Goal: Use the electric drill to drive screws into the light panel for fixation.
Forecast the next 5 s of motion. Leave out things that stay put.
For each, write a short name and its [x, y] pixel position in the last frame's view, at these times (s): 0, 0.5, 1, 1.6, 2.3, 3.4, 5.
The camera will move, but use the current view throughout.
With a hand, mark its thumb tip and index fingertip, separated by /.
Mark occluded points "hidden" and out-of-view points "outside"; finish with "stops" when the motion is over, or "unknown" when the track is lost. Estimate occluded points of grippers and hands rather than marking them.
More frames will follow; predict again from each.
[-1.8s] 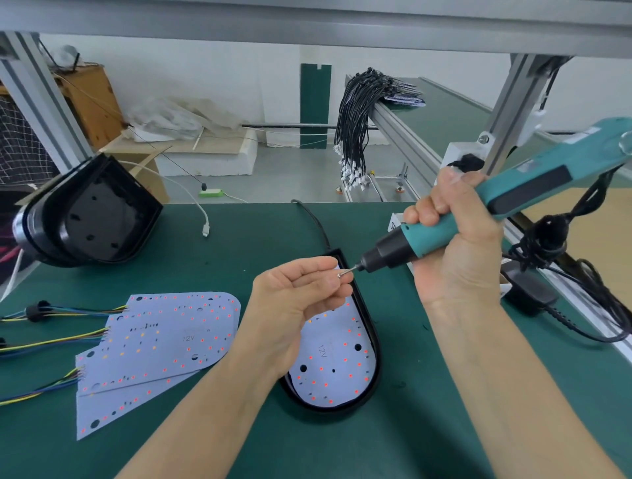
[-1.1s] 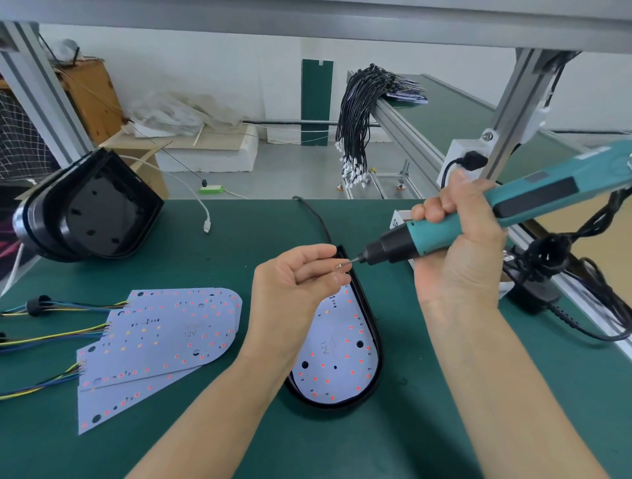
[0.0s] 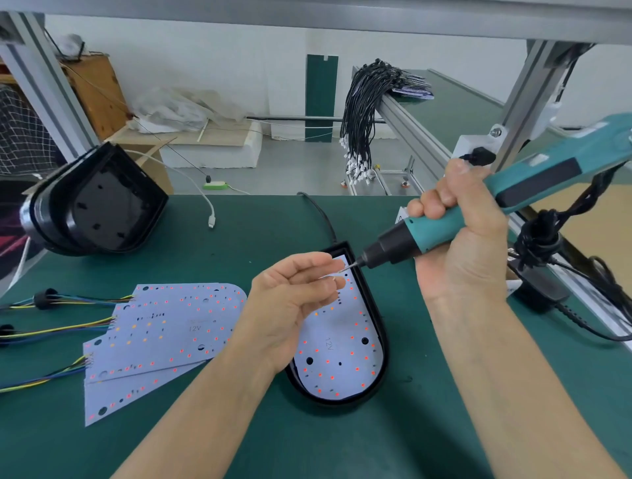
teal electric screwdriver: [496, 196] [497, 196] [496, 191] [496, 205] [503, 205] [472, 198] hidden
LED light panel in black housing: [335, 333] [335, 333] [335, 333] [335, 333] [335, 333] [340, 329] [389, 315]
small silver screw: [337, 273] [335, 280] [335, 278] [337, 271] [348, 268] [357, 281] hidden
left hand: [334, 289]/[335, 264] [339, 284]/[330, 268] [335, 287]/[328, 276] [336, 282]/[324, 266] [307, 272]/[280, 254] [333, 289]/[287, 249] unknown
right hand: [444, 163]/[474, 197] [440, 166]/[466, 197] [441, 162]/[472, 196] [438, 174]/[466, 206] [456, 173]/[479, 202] [406, 194]/[431, 209] unknown

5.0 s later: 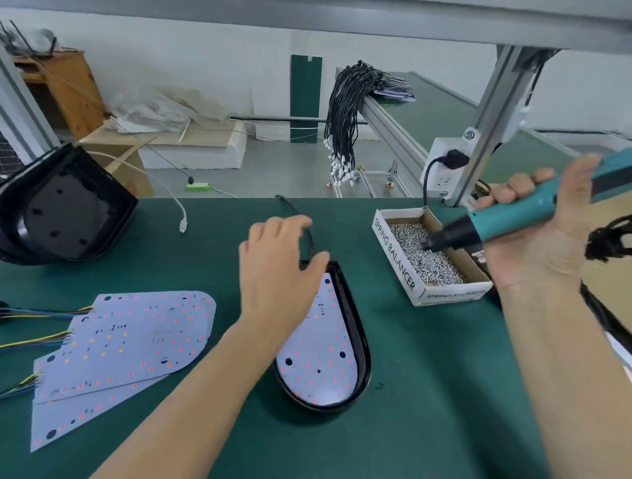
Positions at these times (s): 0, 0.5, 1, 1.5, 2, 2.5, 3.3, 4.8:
teal electric screwdriver: hidden hidden hidden [600, 202] [606, 202] [546, 189] [533, 190] [508, 210]
small silver screw: hidden hidden hidden hidden [426, 244] [360, 247] [351, 242] [345, 236]

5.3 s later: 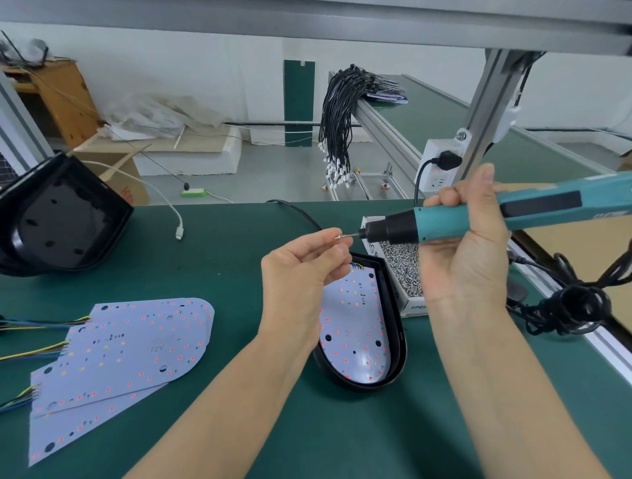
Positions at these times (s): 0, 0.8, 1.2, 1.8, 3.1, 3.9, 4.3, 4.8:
teal electric screwdriver: [502, 211] [495, 212] [488, 213] [488, 213] [437, 217] [407, 181] [416, 180] [523, 141]
LED light panel in black housing: [355, 321] [355, 321] [355, 321] [355, 321] [354, 318] [353, 318] [353, 318] [338, 317]
small silver screw: [339, 237] [338, 234] [338, 240] [338, 242] [321, 273] [316, 274] [317, 273] hidden
left hand: [341, 251]/[341, 235] [329, 240]/[341, 229] [332, 246]/[340, 234] [338, 260]/[344, 225] [331, 301]/[319, 294] [328, 301]/[319, 294] [330, 301]/[319, 295] [320, 302]/[314, 288]
right hand: [476, 166]/[486, 186] [467, 165]/[473, 186] [458, 174]/[469, 191] [460, 174]/[471, 191] [395, 198]/[414, 213] [358, 197]/[372, 195] [390, 186]/[378, 187] [564, 108]/[500, 129]

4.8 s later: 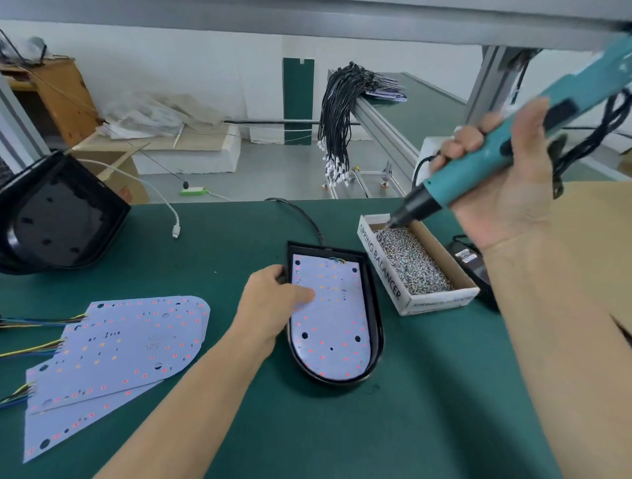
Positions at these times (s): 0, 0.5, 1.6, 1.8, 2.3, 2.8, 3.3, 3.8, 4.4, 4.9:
teal electric screwdriver: [513, 138] [584, 202] [529, 202] [517, 196] [510, 196] [505, 207] [512, 205] [493, 198] [494, 198] [491, 203]
small silver screw: hidden hidden [349, 253] [344, 254] [343, 253] [347, 243] [349, 230] [321, 234] [326, 232] [327, 235]
left hand: [315, 300]/[310, 286] [413, 257]/[417, 263] [350, 258]/[346, 242] [344, 261]/[340, 244] [343, 259]/[339, 248] [342, 246]/[335, 237] [342, 235]/[342, 228] [324, 228]/[327, 241] [329, 227]/[330, 237] [330, 228]/[333, 238]
right hand: [553, 104]/[492, 126] outside/[590, 177] [583, 156]/[520, 177] [562, 148]/[503, 171] [558, 150]/[501, 171] [555, 172]/[492, 184] [569, 165]/[503, 179] [429, 198]/[484, 173] stops

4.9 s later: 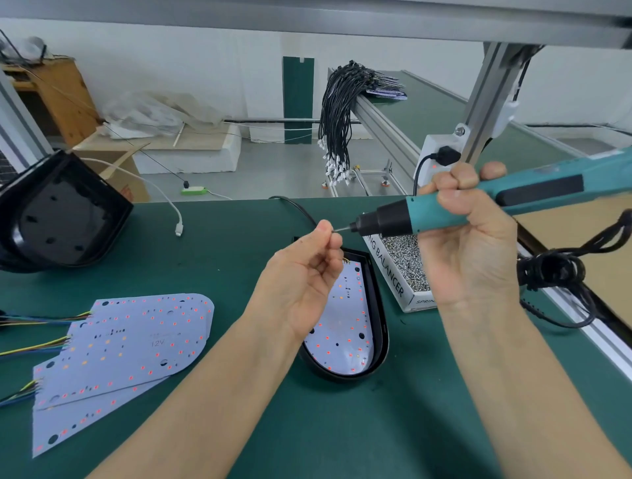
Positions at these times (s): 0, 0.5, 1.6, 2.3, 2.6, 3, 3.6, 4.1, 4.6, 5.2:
teal electric screwdriver: [496, 198] [490, 215] [507, 231] [516, 237] [503, 273] [482, 296] [474, 289] [458, 258] [474, 258] [360, 278]
LED light panel in black housing: [342, 312] [342, 312] [342, 312] [342, 312] [342, 312] [336, 313] [337, 312] [336, 312] [335, 311] [272, 252]
small silver screw: [332, 231] [331, 236] [336, 237] [347, 253] [353, 310] [345, 341] [339, 346] [337, 348] [285, 297] [285, 297]
left hand: [335, 224]/[338, 234] [329, 230]/[333, 236] [342, 248]/[345, 236] [339, 274]/[327, 234] [318, 276]/[277, 253] [325, 324]/[314, 299] [322, 321]/[315, 299] [323, 321]/[314, 300] [323, 320]/[314, 301] [269, 273]/[260, 244]
right hand: [430, 197]/[486, 173] [424, 203]/[478, 187] [447, 215]/[499, 196] [455, 225]/[506, 203] [447, 272]/[489, 244] [421, 302]/[463, 275] [412, 309]/[450, 273] [442, 251]/[422, 250] [456, 266]/[445, 248] [331, 274]/[359, 262]

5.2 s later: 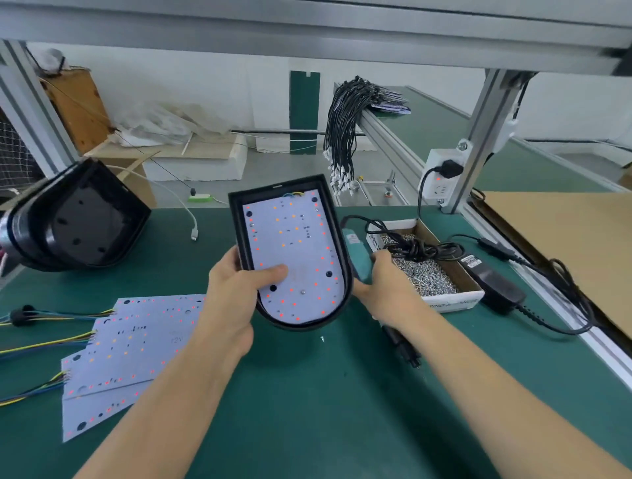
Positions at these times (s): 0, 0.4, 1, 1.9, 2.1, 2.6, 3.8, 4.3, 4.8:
teal electric screwdriver: [369, 281] [379, 295] [358, 285] stops
LED light panel in black housing: [292, 254] [301, 264] [397, 349] [345, 251] [374, 255] [417, 249] outside outside outside
left hand: [283, 276]/[276, 249] [290, 280]/[282, 253] [296, 200]/[310, 215] [316, 308]/[315, 317] [274, 271]/[279, 234] [328, 233]/[330, 243] outside outside outside
right hand: [341, 278]/[366, 268] [358, 231]/[354, 250] [404, 336]/[373, 308] [351, 243]/[338, 249] [374, 247]/[364, 253] [421, 227]/[409, 227] outside outside outside

